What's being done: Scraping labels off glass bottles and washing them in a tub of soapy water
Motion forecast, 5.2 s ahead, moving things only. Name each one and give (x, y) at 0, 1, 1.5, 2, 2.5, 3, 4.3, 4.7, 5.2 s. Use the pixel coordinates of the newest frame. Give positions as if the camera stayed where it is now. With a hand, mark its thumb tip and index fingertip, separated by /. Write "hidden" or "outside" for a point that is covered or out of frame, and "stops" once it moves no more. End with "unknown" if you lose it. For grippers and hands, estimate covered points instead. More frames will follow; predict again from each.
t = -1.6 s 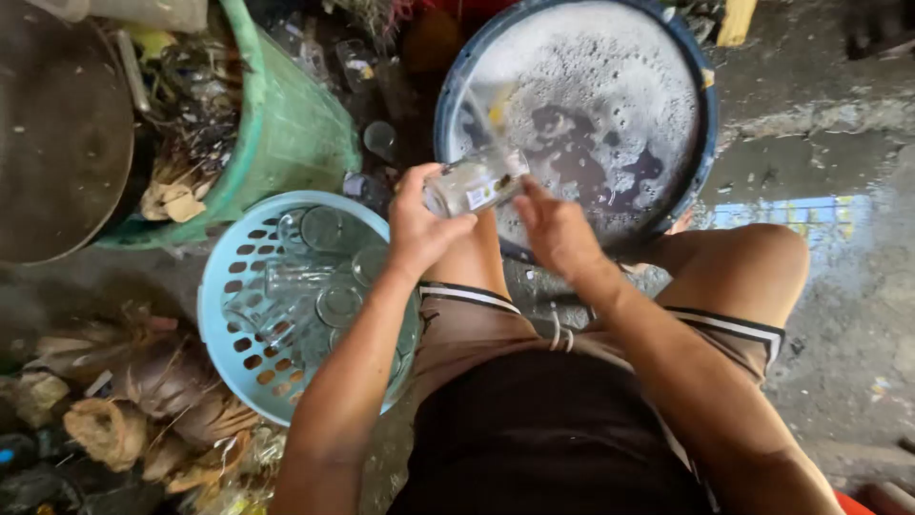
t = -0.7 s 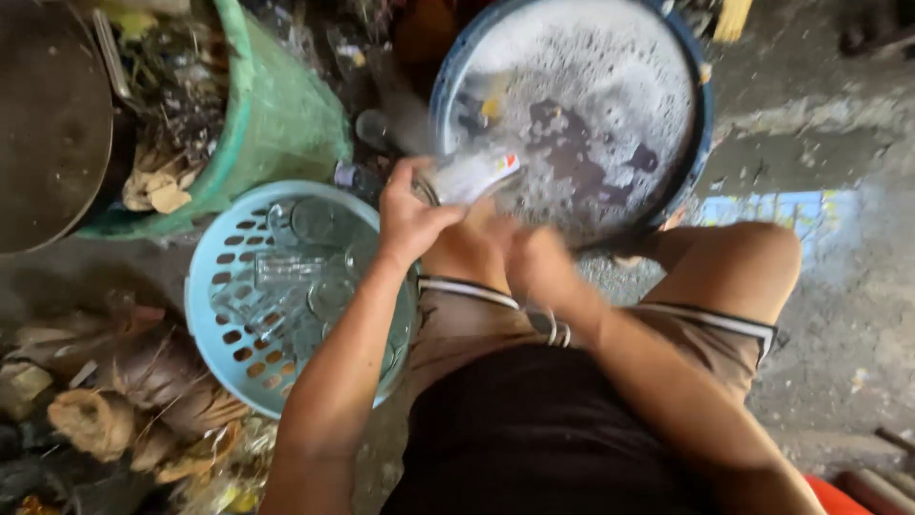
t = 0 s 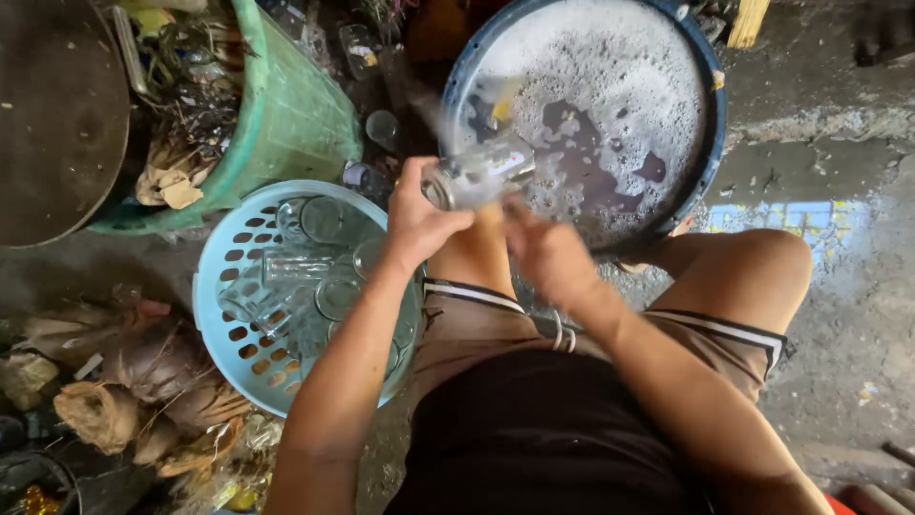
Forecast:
clear glass jar with yellow label: (479, 173) (484, 180) (514, 164) (547, 148) (549, 143) (523, 150) (501, 173) (493, 179) (473, 170)
kitchen knife: (486, 179) (500, 189) (513, 172) (602, 204) (586, 178) (568, 188) (489, 188) (544, 177) (534, 181)
left hand: (470, 214)/(440, 162) (470, 221)/(444, 165) (490, 202)/(479, 141) (524, 160)/(536, 133) (534, 159)/(546, 135) (496, 184)/(494, 117) (487, 217)/(460, 167) (487, 216)/(455, 165) (469, 204)/(433, 154)
right hand: (504, 234)/(502, 200) (516, 240)/(511, 233) (523, 228)/(522, 221) (590, 212)/(579, 230) (588, 185)/(576, 204) (576, 199)/(563, 219) (514, 252)/(509, 225) (540, 210)/(543, 188) (536, 226)/(539, 199)

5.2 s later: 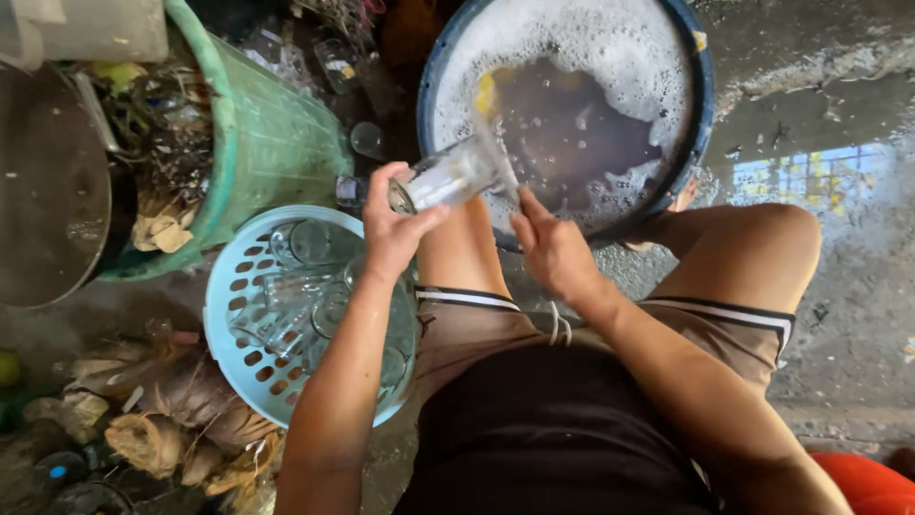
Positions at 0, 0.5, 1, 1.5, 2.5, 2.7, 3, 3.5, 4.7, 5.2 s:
clear glass jar with yellow label: (445, 176) (443, 173) (448, 189) (463, 184) (462, 193) (457, 195) (462, 191) (467, 186) (464, 199) (461, 193)
kitchen knife: (509, 177) (538, 171) (519, 193) (491, 182) (516, 172) (516, 171) (437, 211) (427, 212) (508, 162) (508, 171)
left hand: (446, 210)/(403, 166) (427, 184)/(394, 168) (451, 230)/(406, 169) (458, 232)/(424, 177) (457, 238)/(421, 184) (462, 243)/(415, 175) (452, 240)/(421, 185) (455, 226)/(424, 178) (450, 235)/(427, 183) (450, 237)/(417, 182)
right hand: (516, 223)/(518, 194) (533, 204)/(529, 191) (536, 218)/(539, 246) (505, 218)/(503, 190) (528, 201)/(516, 192) (526, 202)/(519, 230) (487, 279)/(473, 259) (460, 268)/(454, 236) (520, 206)/(518, 182) (522, 222)/(520, 200)

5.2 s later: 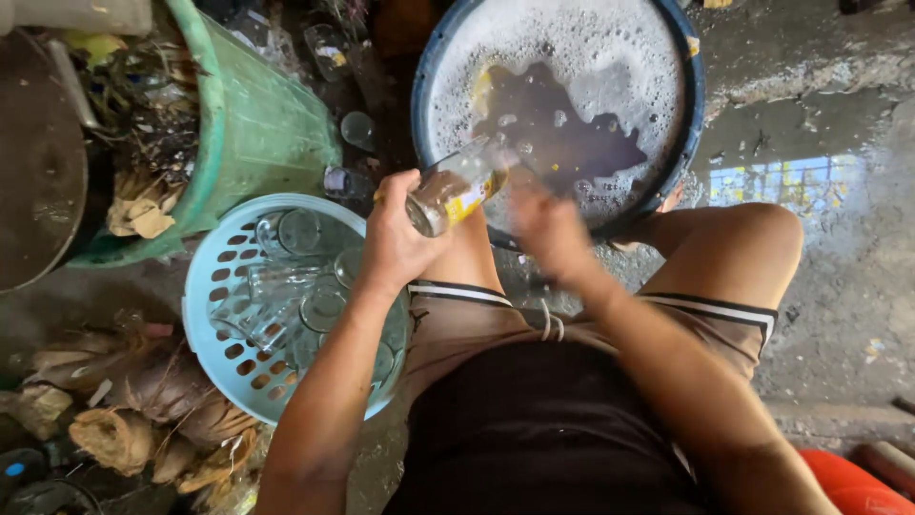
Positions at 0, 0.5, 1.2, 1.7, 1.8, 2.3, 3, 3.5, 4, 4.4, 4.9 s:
clear glass jar with yellow label: (460, 185) (459, 184) (458, 190) (459, 186) (451, 189) (451, 173) (456, 164) (508, 123) (512, 129) (535, 114) (474, 159)
kitchen knife: (508, 164) (444, 191) (500, 161) (508, 171) (509, 164) (489, 175) (450, 195) (601, 162) (598, 161) (592, 146) (498, 204)
left hand: (448, 229)/(416, 172) (445, 233)/(413, 175) (453, 227)/(419, 174) (458, 230)/(417, 179) (454, 233)/(411, 182) (449, 222)/(411, 179) (440, 199)/(412, 177) (504, 153)/(476, 113) (510, 144)/(493, 106) (523, 140)/(513, 92) (456, 201)/(432, 140)
right hand: (520, 217)/(518, 195) (476, 248)/(484, 242) (506, 201)/(503, 180) (518, 219)/(517, 197) (512, 217)/(514, 192) (480, 210)/(485, 218) (476, 252)/(462, 242) (592, 163)/(577, 190) (591, 170)/(581, 188) (579, 168)/(574, 164) (514, 240)/(513, 222)

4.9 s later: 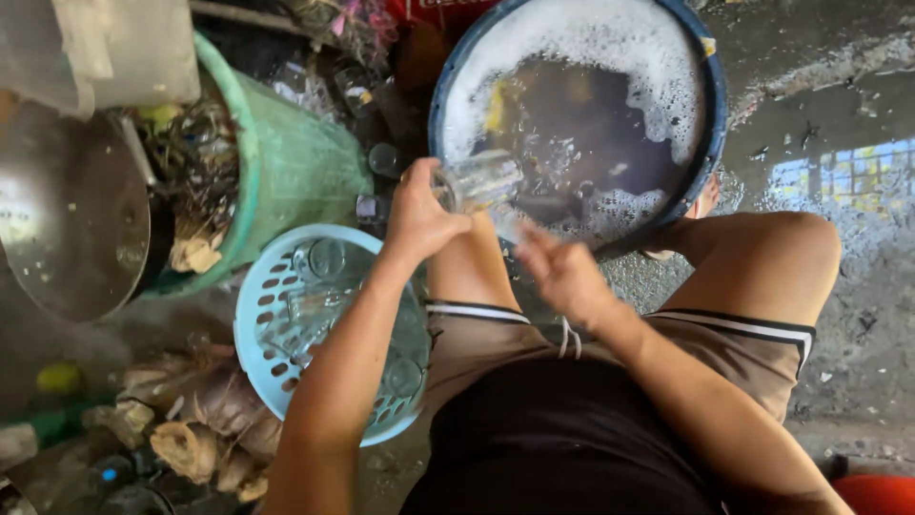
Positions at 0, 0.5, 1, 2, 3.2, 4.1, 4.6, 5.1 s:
clear glass jar with yellow label: (479, 180) (466, 197) (474, 195) (492, 197) (477, 193) (472, 185) (468, 179) (474, 184)
kitchen knife: (503, 222) (466, 207) (470, 203) (472, 211) (507, 201) (475, 216) (500, 199) (494, 195)
left hand: (464, 221)/(439, 166) (453, 241)/(426, 190) (457, 238)/(435, 186) (466, 236)/(460, 195) (473, 234)/(434, 190) (466, 218)/(440, 203) (460, 216)/(443, 207) (467, 222)/(432, 191)
right hand: (520, 255)/(521, 238) (494, 260)/(495, 246) (492, 256)/(489, 234) (496, 259)/(491, 241) (517, 242)/(513, 222) (495, 260)/(499, 266) (517, 251)/(518, 256) (509, 241)/(509, 237)

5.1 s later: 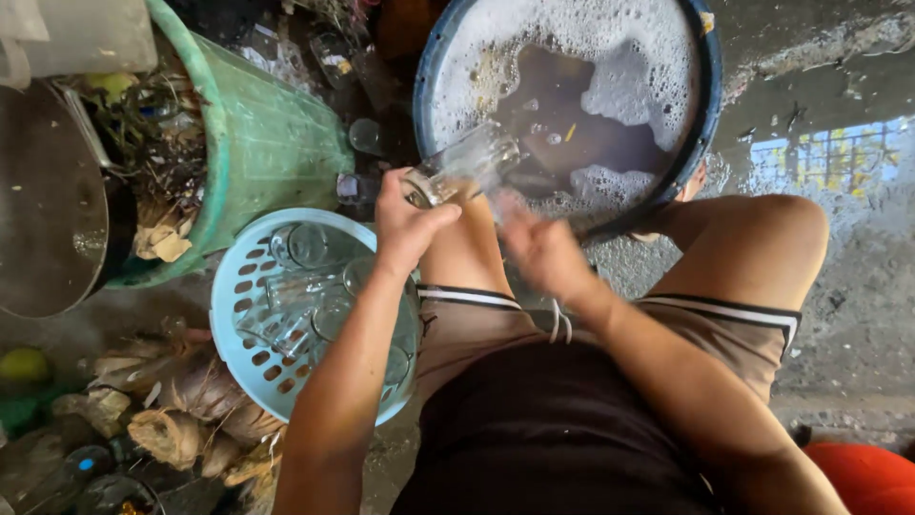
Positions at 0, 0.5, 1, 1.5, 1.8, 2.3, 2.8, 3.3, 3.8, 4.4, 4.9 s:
clear glass jar with yellow label: (463, 166) (498, 139) (520, 105) (490, 135) (458, 166) (457, 167) (457, 169) (456, 174) (449, 181) (466, 185) (480, 193)
kitchen knife: (486, 179) (527, 161) (543, 157) (490, 182) (449, 198) (442, 209) (450, 216) (447, 220) (447, 223) (502, 214) (488, 213)
left hand: (457, 207)/(419, 173) (488, 168)/(457, 129) (515, 142)/(500, 100) (476, 169)/(447, 124) (448, 201)/(418, 165) (436, 200)/(411, 179) (441, 204)/(417, 183) (458, 217)/(418, 178) (443, 234)/(404, 184) (453, 226)/(431, 185) (459, 241)/(453, 206)
right hand: (501, 229)/(500, 224) (533, 211)/(537, 218) (548, 175)/(537, 191) (513, 212)/(509, 183) (483, 250)/(475, 220) (468, 264)/(465, 240) (489, 256)/(480, 231) (476, 268)/(469, 238) (483, 274)/(476, 239) (517, 233)/(508, 198) (503, 251)/(500, 219)

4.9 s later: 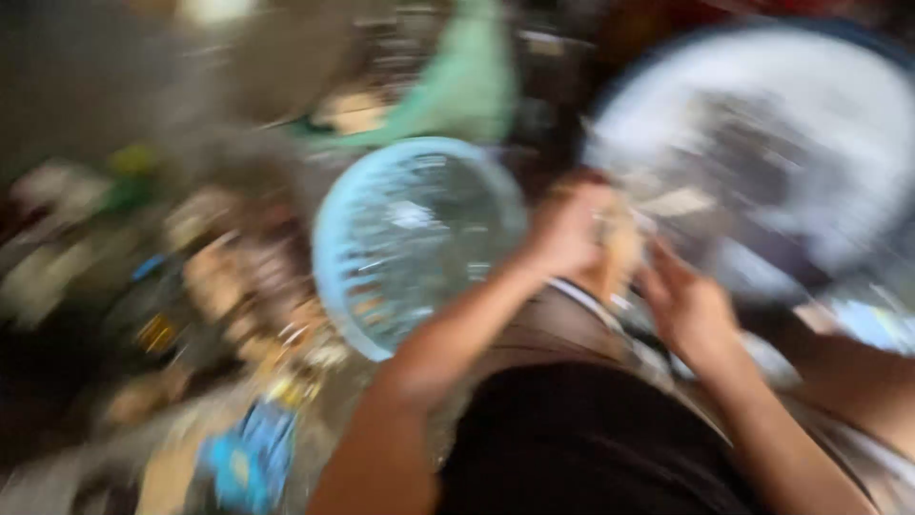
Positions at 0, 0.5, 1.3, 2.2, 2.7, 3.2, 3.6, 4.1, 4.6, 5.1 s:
clear glass jar with yellow label: (658, 212) (634, 183) (674, 160) (722, 146) (713, 169) (666, 128) (359, 201) (387, 299) hidden hidden
kitchen knife: (640, 236) (610, 233) (754, 247) (710, 205) (695, 208) (781, 255) (758, 257) (762, 259) (815, 251) (878, 242)
left hand: (608, 246)/(625, 211) (605, 230)/(586, 163) (649, 182)/(653, 135) (690, 131)/(675, 164) (682, 151)/(674, 191) (615, 137)/(614, 145) (348, 238)/(338, 235) (402, 310)/(363, 298) (425, 320)/(384, 290) (617, 189)/(610, 145)
right hand: (638, 276)/(647, 247) (610, 296)/(615, 277) (741, 254)/(724, 262) (712, 245)/(724, 221) (707, 256)/(728, 222) (786, 279)/(781, 249) (756, 287)/(748, 308) (760, 290)/(751, 312) (759, 286)/(766, 279) (885, 218)/(894, 227)

